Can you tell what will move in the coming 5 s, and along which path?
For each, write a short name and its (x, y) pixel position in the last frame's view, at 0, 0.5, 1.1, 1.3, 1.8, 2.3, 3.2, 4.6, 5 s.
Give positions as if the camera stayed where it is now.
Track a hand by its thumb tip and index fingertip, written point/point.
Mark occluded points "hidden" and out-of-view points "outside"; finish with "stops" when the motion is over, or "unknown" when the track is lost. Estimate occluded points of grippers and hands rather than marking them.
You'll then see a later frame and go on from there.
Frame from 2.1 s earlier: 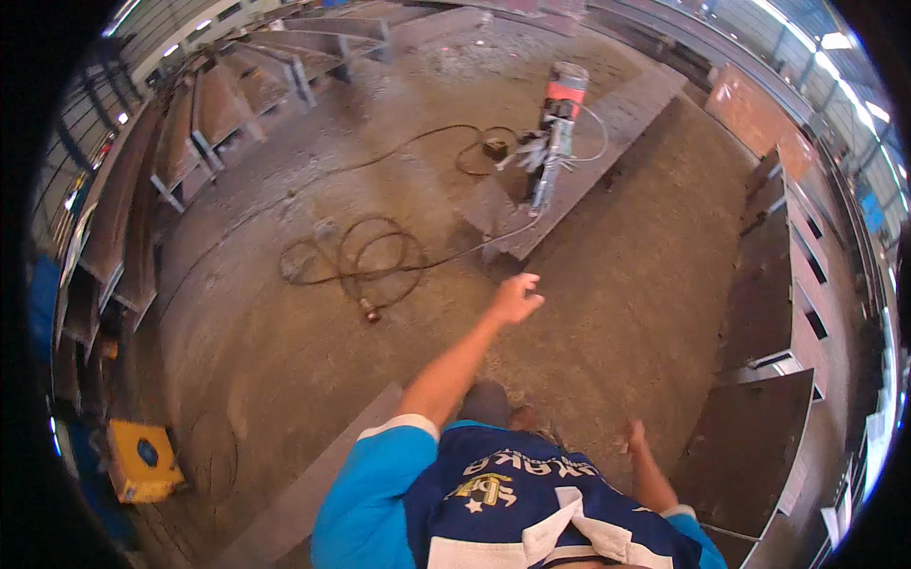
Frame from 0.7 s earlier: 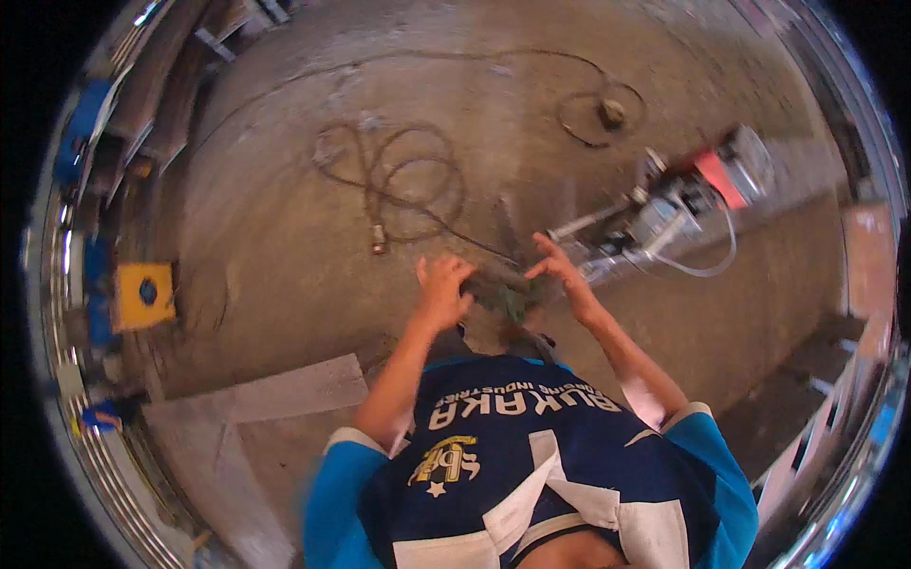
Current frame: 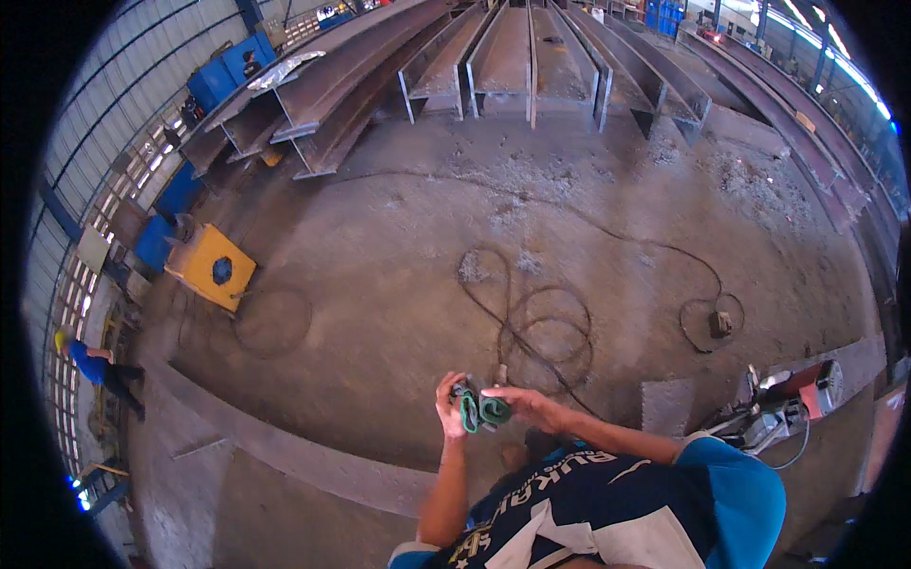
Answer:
grey work glove with green cuff: (492, 410) (436, 356) (329, 218) (303, 210) (272, 191) (251, 205) (231, 208) (210, 212) (212, 179)
grey work glove with green cuff: (467, 407) (405, 343) (302, 234) (278, 230) (254, 211) (239, 201) hidden (192, 211) hidden
left hand: (466, 397)/(458, 378) (398, 332)/(405, 338) (291, 238)/(292, 235) (271, 233)/(268, 229) (247, 212)/(243, 209) (242, 194)/(238, 200) (222, 207)/(219, 210) (193, 204)/(193, 206) (204, 173)/(203, 173)
right hand: (522, 396)/(482, 400) (432, 335)/(421, 341) (329, 196)/(322, 206) (297, 190)/(293, 198) (267, 174)/(264, 180) (241, 187)/(239, 193) (227, 195)/(228, 198) (202, 211)/(203, 215) (210, 172)/(209, 175)

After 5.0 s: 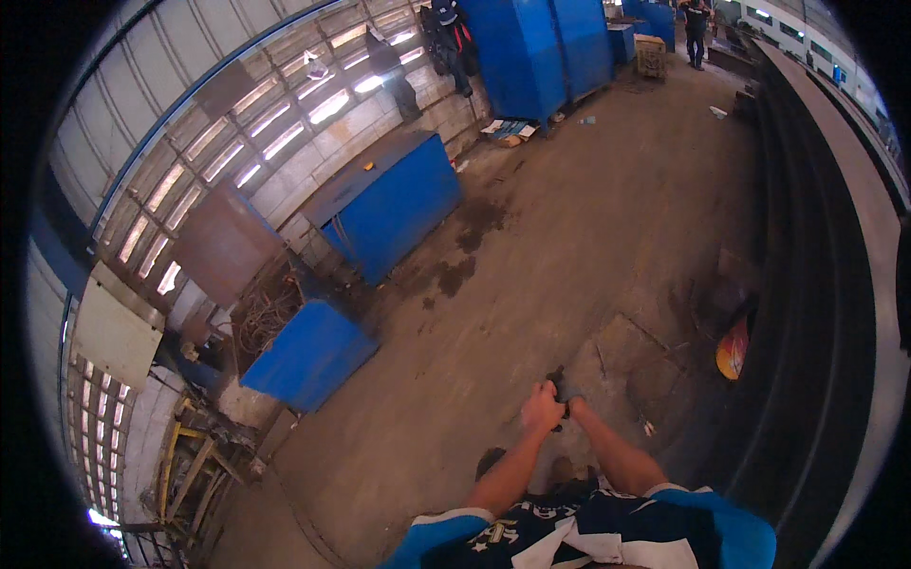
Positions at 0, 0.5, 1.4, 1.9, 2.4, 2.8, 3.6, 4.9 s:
grey work glove with green cuff: (558, 390) (591, 251) (631, 121) (667, 106) (692, 83) (697, 69) hidden hidden
grey work glove with green cuff: hidden hidden (621, 125) (656, 101) hidden hidden (699, 55) (717, 41)
left hand: (559, 405)/(551, 393) (584, 256)/(588, 244) (634, 120)/(636, 120) (668, 101)/(672, 101) (686, 80)/(686, 78) (693, 70)/(692, 72) (699, 54)/(698, 54) (715, 42)/(716, 41)
right hand: (562, 373)/(550, 373) (590, 253)/(589, 252) (631, 123)/(632, 125) (671, 109)/(674, 113) (692, 81)/(696, 84) (697, 62)/(703, 65) (701, 45)/(701, 45) (718, 39)/(717, 39)

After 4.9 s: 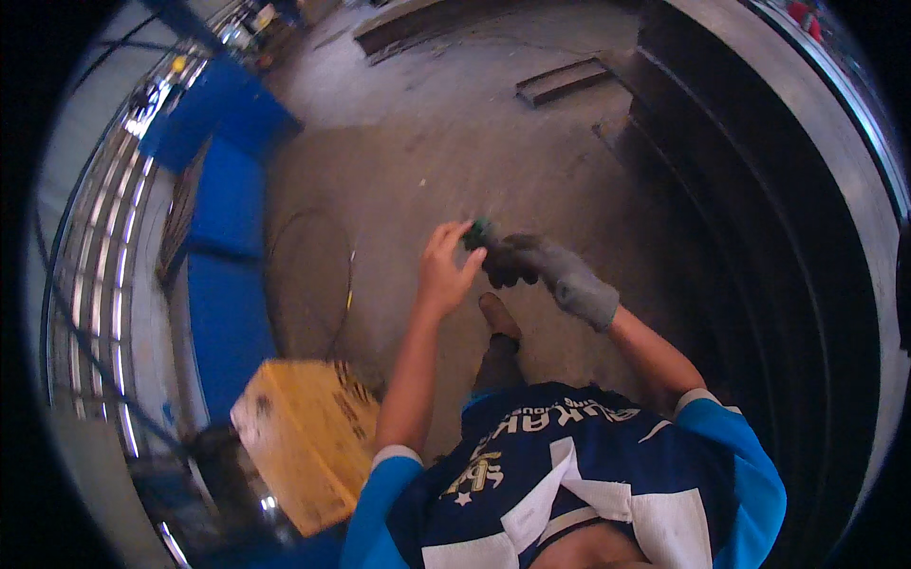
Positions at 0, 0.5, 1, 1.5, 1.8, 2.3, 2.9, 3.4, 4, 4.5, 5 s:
grey work glove with green cuff: (495, 253) (496, 111) (479, 49) (536, 24) (574, 22) (644, 15) (709, 20) (736, 27) (766, 43) (779, 50) (802, 67)
left hand: (477, 253)/(467, 228) (494, 122)/(487, 113) (477, 53)/(468, 52) (533, 17)/(526, 16) (579, 18)/(574, 20) (633, 26)/(637, 22) (696, 29)/(704, 29) (737, 22)/(739, 34) (764, 39)/(766, 49) (777, 56)/(778, 57) (805, 69)/(808, 77)
right hand: (523, 280)/(499, 263) (505, 111)/(497, 111) (490, 51)/(484, 51) (543, 26)/(543, 26) (584, 25)/(584, 22) (653, 14)/(653, 13) (714, 17)/(715, 17) (738, 27)/(738, 26) (759, 35)/(759, 37) (782, 44)/(781, 44) (802, 67)/(797, 64)

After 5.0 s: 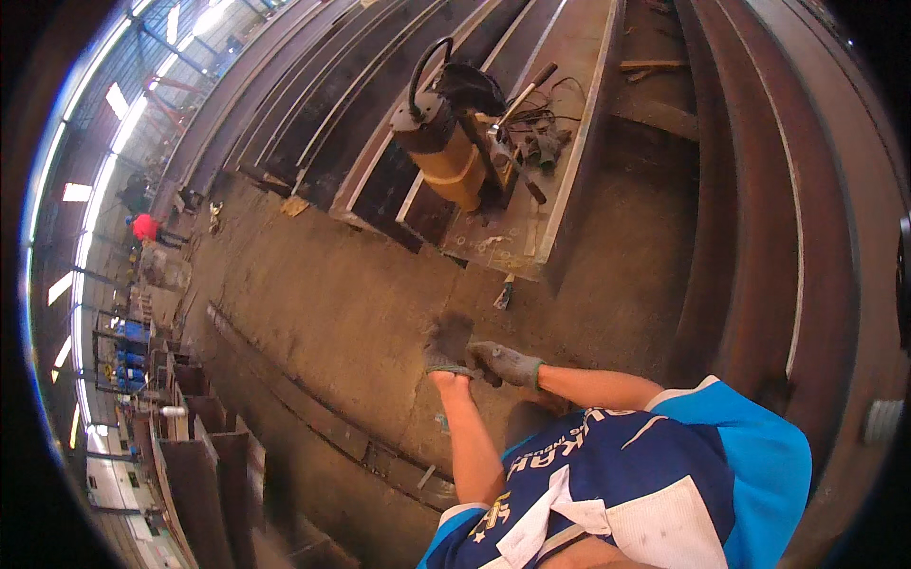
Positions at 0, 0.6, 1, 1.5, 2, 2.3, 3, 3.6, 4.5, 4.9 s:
grey work glove with green cuff: (448, 344) (398, 275) (429, 287) hidden hidden hidden hidden hidden hidden hidden
black cloth cap: (471, 88) (471, 88) (471, 88) (471, 88) (466, 51) (549, 20) (826, 66) (868, 163) stops
three-spoke feed handle of yellow magnetic drill: (500, 131) (500, 131) (500, 131) (500, 131) (500, 131) (500, 131) (500, 131) (500, 131) (500, 131) (480, 133)
left hand: (430, 328)/(447, 307) (363, 267)/(393, 240) (386, 270)/(415, 253) (402, 300)/(433, 280) (444, 329)/(470, 323) (458, 339)/(482, 328) (377, 280)/(397, 260) (374, 320)/(387, 275) (473, 288)/(463, 275) (468, 249)/(452, 252)
right hand: (475, 349)/(476, 370) (433, 295)/(437, 314) (456, 299)/(451, 310) (531, 78)/(502, 76) (489, 32)/(471, 37) (567, 2)/outside (793, 37)/(800, 18) (599, 97)/(565, 107) (528, 55)/(508, 59) (526, 80)/(508, 82)

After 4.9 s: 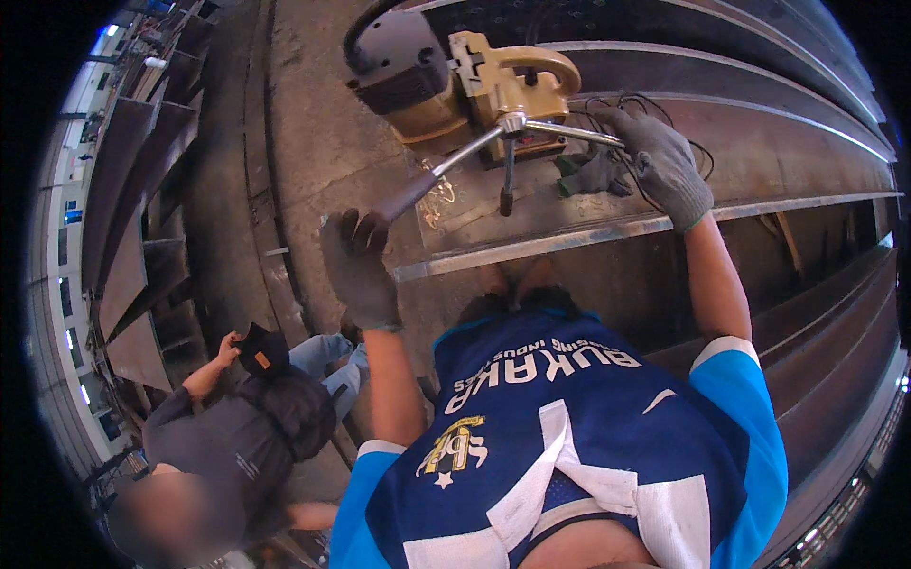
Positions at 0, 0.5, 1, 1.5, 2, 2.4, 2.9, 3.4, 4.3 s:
three-spoke feed handle of yellow magnetic drill: (511, 124) (505, 137) (522, 143) (522, 142) (520, 139) (530, 127) (500, 137) (513, 142) (511, 147)
left hand: (335, 238)/(339, 215) (422, 220)/(394, 203) (443, 209)/(423, 203) (426, 182)/(430, 188) (455, 170)/(461, 162) (512, 123)/(497, 122) (560, 116)/(537, 128) (606, 164)/(596, 150) (546, 151)/(545, 168)
right hand: (617, 144)/(604, 117) (607, 156)/(602, 145) (618, 166)/(601, 145) (606, 167)/(596, 152) (614, 172)/(606, 155) (588, 149)/(580, 143) (580, 144)/(570, 139) (579, 166)/(576, 170) (582, 193)/(572, 190)

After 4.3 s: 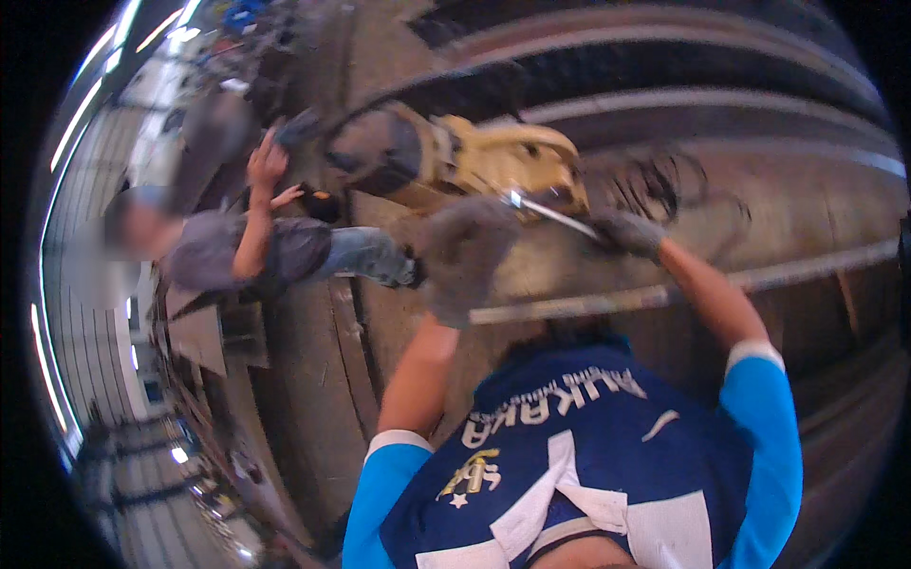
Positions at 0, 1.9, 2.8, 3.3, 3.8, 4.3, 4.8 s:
three-spoke feed handle of yellow magnetic drill: (514, 199) (430, 286) (513, 202) (514, 200) (462, 209) (490, 236) (487, 220)
left hand: (496, 222)/(499, 237) (507, 241)/(495, 205) (494, 260)/(477, 210) (490, 267)/(465, 228) (474, 255)/(469, 219) (531, 235)/(494, 215) (516, 266)/(503, 219)
right hand: (598, 241)/(590, 237) (197, 161)/(186, 120) (619, 135)/(600, 113) (598, 239)/(587, 222) (692, 135)/(678, 116) (832, 111)/(832, 98) (741, 149)/(727, 111)

